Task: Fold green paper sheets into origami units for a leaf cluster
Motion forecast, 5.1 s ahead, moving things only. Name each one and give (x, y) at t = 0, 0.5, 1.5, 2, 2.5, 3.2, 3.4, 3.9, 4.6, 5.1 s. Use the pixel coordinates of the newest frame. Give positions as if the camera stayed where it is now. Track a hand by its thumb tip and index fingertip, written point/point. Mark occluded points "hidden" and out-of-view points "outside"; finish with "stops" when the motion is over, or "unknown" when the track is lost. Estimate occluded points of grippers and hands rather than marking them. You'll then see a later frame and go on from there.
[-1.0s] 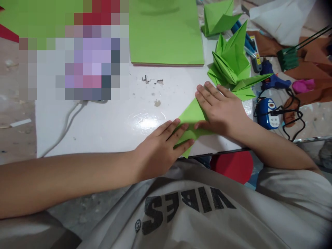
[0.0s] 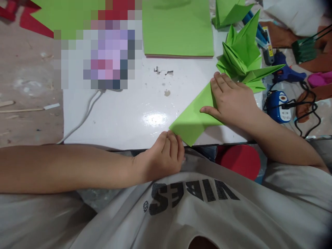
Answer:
green paper sheet: (197, 118) (197, 117) (196, 116) (193, 118) (194, 118) (201, 116) (198, 116) (205, 112) (211, 103) (210, 103)
left hand: (188, 153)/(177, 136) (177, 136)/(179, 126) (180, 146)/(160, 142) (185, 144)/(176, 125) (184, 134)/(180, 117) (182, 136)/(169, 128) (179, 140)/(169, 124) (183, 120)/(180, 115) (217, 123)/(211, 125) (199, 111)/(201, 109)
right hand: (200, 111)/(206, 76) (199, 111)/(203, 80) (200, 107)/(199, 91) (192, 118)/(189, 104) (194, 114)/(192, 101) (206, 95)/(213, 93) (203, 98)/(212, 89) (208, 101)/(213, 87) (226, 72)/(221, 81) (246, 57)/(230, 66)

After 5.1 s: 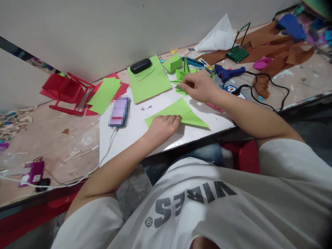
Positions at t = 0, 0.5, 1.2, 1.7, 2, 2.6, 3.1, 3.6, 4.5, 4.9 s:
green paper sheet: (179, 113) (163, 130) (167, 130) (169, 128) stops
small pink paper cutter: (216, 107) (210, 104) (171, 105) (169, 101) (170, 101) (174, 113) (177, 124) (181, 135) (177, 130) (173, 118)
left hand: (172, 122)/(177, 120) (142, 122)/(151, 117) (176, 131)/(171, 111) (176, 131)/(172, 111) (176, 130)/(169, 109) (176, 129)/(166, 108) stops
right hand: (177, 83)/(179, 89) (211, 109)/(214, 100) (173, 105)/(178, 106) (170, 100)/(175, 103) (171, 100)/(175, 101) (176, 111)/(179, 114) (179, 122)/(183, 124) (183, 133)/(187, 134) (181, 130)/(186, 132) (178, 119)/(182, 121)

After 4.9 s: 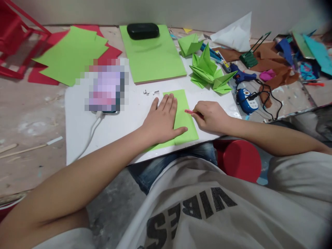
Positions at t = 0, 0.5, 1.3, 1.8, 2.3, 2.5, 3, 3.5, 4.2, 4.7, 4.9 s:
green paper sheet: (177, 121) (178, 121) (178, 120) (174, 126) (173, 125) (174, 124) (174, 127) (183, 110) (184, 117) (171, 127) (175, 124)
small pink paper cutter: (190, 112) (187, 95) (205, 95) (211, 96) (211, 96) (211, 96) (211, 96) hidden hidden hidden hidden
left hand: (186, 127)/(175, 99) (186, 127)/(175, 100) (185, 128)/(176, 100) (177, 108)/(165, 80) (158, 92)/(150, 76) (158, 90)/(146, 68) (161, 97)/(171, 90) (160, 103)/(161, 104) (166, 93)/(156, 79) (156, 114)/(159, 94) (170, 135)/(172, 106)
right hand: (192, 114)/(194, 117) (187, 96)/(189, 100) (206, 94)/(208, 95) (191, 114)/(183, 111) (175, 114)/(165, 91) (175, 110)/(170, 80) (187, 124)/(186, 130) (213, 77)/(202, 80) (196, 94)/(192, 78) (189, 101)/(184, 79) (192, 101)/(184, 91)

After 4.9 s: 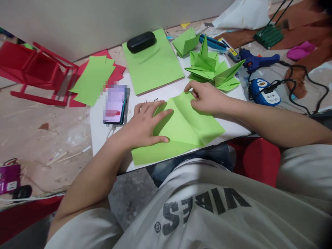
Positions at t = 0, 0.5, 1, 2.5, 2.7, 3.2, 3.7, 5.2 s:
green paper sheet: (175, 129) (180, 137) (178, 140) (177, 133) (175, 134) (176, 132) (173, 134) (174, 135)
left hand: (170, 142)/(171, 111) (175, 141)/(177, 116) (173, 127)/(177, 120) (172, 125)/(175, 112) (178, 135)/(178, 117) (181, 131)/(179, 108) (180, 130)/(180, 110) (187, 142)/(185, 113)
right hand: (192, 103)/(183, 93) (190, 96)/(186, 97) (189, 98)/(187, 99) (191, 97)/(185, 96) (190, 97)/(185, 95) (193, 93)/(190, 96) (194, 98)/(192, 97) (199, 98)/(197, 101)

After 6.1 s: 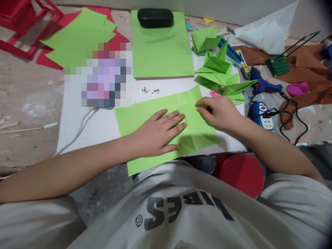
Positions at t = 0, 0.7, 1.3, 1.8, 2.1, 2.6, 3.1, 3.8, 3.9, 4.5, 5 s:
green paper sheet: (166, 131) (165, 132) (159, 132) (158, 132) (157, 132) (156, 132) (156, 131) (154, 131) (154, 132) (155, 136) (158, 139)
green paper strip: (199, 119) (199, 121) (202, 120) (200, 120) (202, 120) (202, 118) (203, 117) (205, 117) (205, 116) (194, 111) (175, 99)
left hand: (178, 147)/(185, 125) (178, 146)/(188, 125) (179, 145)/(187, 128) (178, 146)/(187, 139) (177, 148)/(187, 138) (179, 150)/(189, 139) (178, 149)/(189, 143) (178, 151)/(192, 148) (179, 151)/(192, 148) (180, 146)/(188, 134) (175, 126)/(180, 105)
right hand: (198, 108)/(194, 106) (202, 109)/(195, 109) (204, 111)/(199, 111) (203, 121)/(206, 121) (205, 123)/(207, 122) (205, 131)/(208, 128) (209, 135)/(211, 133) (210, 143)/(209, 136) (210, 142)/(210, 136) (205, 125)/(202, 127) (205, 113)/(192, 117)

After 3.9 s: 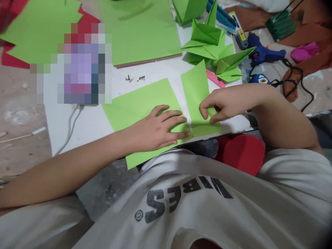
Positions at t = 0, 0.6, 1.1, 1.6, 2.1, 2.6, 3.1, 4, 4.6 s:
green paper sheet: (148, 123) (149, 127) (151, 130) (152, 130) (152, 125) (155, 126) (155, 117) (148, 56) (148, 33)
green paper strip: (200, 100) (187, 96) (162, 83) (153, 47) (27, 18) (18, 20) stops
left hand: (176, 140)/(189, 135) (175, 134)/(183, 121) (167, 114)/(169, 90) (142, 73)/(134, 68) outside (151, 106)/(137, 83) (146, 91)/(132, 87) (120, 87)/(110, 65) (110, 80)/(117, 80)
right hand: (207, 126)/(207, 120) (199, 108)/(197, 111) (197, 95)/(184, 101) (185, 98)/(174, 91) (176, 127)/(164, 91) (175, 128)/(164, 92) (172, 111)/(170, 81) (186, 60)/(186, 39) (192, 73)/(189, 64)

